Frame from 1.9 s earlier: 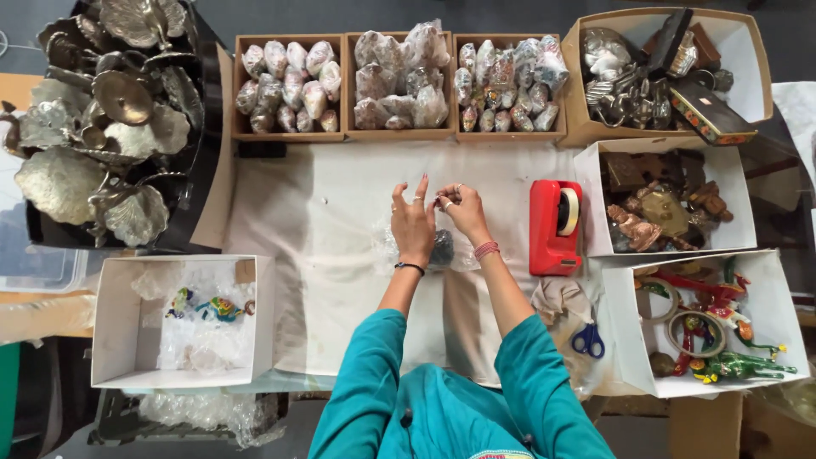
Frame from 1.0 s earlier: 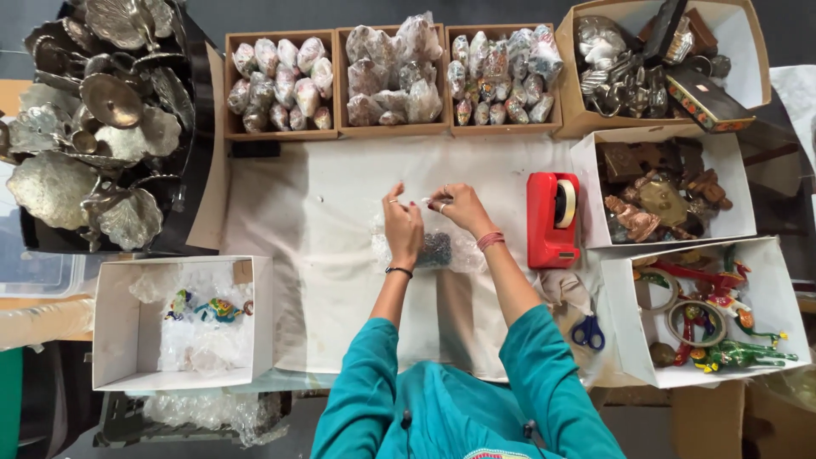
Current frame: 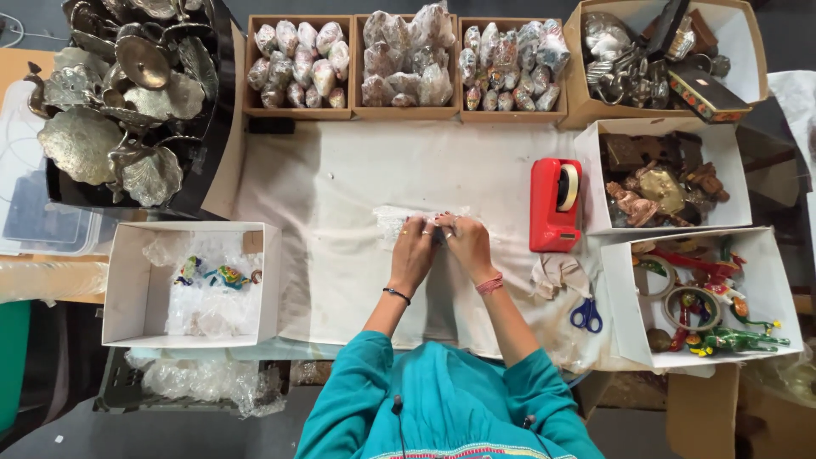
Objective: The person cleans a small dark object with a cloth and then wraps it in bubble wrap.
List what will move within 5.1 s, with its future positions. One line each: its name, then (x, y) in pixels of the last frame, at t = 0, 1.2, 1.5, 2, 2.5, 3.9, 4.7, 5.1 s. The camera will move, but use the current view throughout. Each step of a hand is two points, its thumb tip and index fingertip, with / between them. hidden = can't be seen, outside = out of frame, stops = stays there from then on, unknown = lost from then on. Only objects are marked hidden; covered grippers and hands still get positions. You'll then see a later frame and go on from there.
small dark object: (437, 235) (420, 233) (420, 236) (439, 228) (440, 227) (440, 229) (435, 229) (430, 234)
left hand: (436, 241)/(432, 221) (379, 242)/(386, 240) (388, 228)/(383, 207) (441, 220)/(439, 201) (450, 229)/(441, 202) (453, 236)/(444, 208) (435, 237)/(434, 203) (431, 244)/(420, 218)
right hand: (442, 226)/(437, 221) (436, 244)/(431, 232) (447, 243)/(433, 229) (445, 251)/(435, 233) (472, 198)/(460, 217) (487, 228)/(488, 226) (448, 259)/(443, 227) (453, 265)/(443, 238)

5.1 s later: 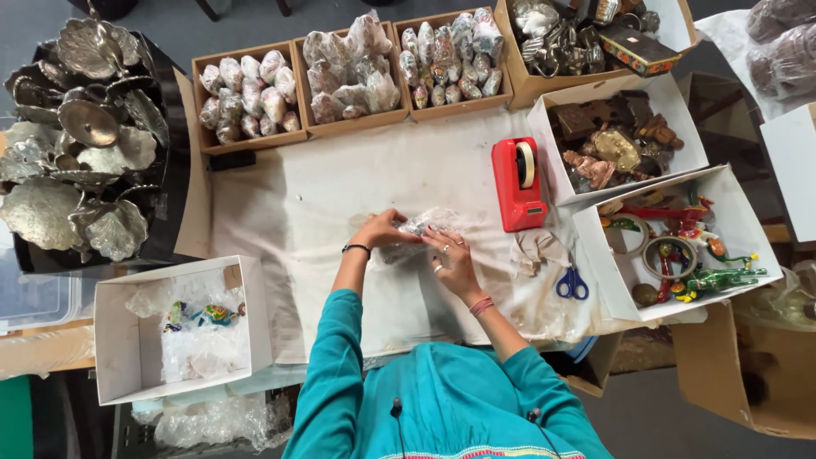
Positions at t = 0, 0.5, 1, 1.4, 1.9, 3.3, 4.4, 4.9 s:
small dark object: (412, 233) (415, 233) (394, 237) (397, 238) (394, 239) (388, 240) (390, 242) (399, 242)
clear bubble wrap sheet: (418, 231) (428, 228) (396, 226) (400, 229) (397, 230) (387, 233) (389, 233) (398, 236)
left hand: (415, 242)/(401, 218) (426, 253)/(401, 221) (416, 247)/(380, 220) (420, 252)/(381, 223) (416, 252)/(379, 221) (412, 251)/(374, 222) (411, 253)/(380, 219) (416, 260)/(385, 223)
right hand: (438, 260)/(424, 235) (450, 247)/(453, 228) (412, 230)/(426, 210) (428, 206)/(431, 200) (393, 256)/(389, 231) (395, 230)/(403, 225) (391, 231)/(401, 217) (396, 209)/(394, 205)

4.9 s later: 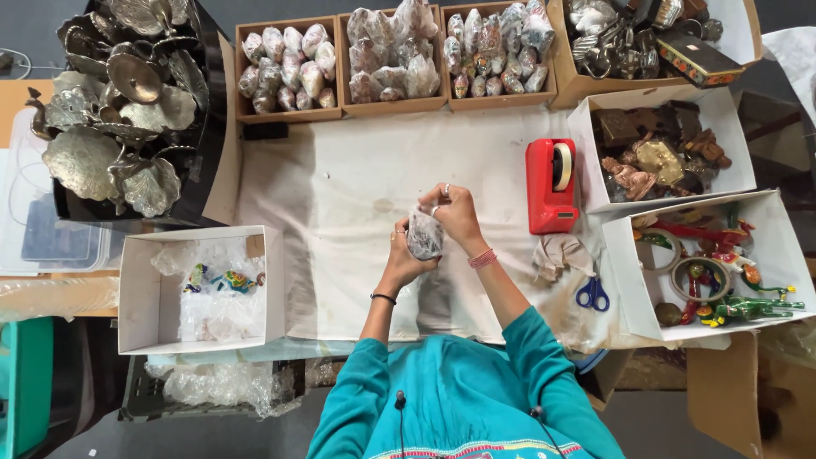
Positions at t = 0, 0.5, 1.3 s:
right hand: (426, 205)/(424, 201) (432, 239)/(430, 232) (423, 239)/(420, 232)

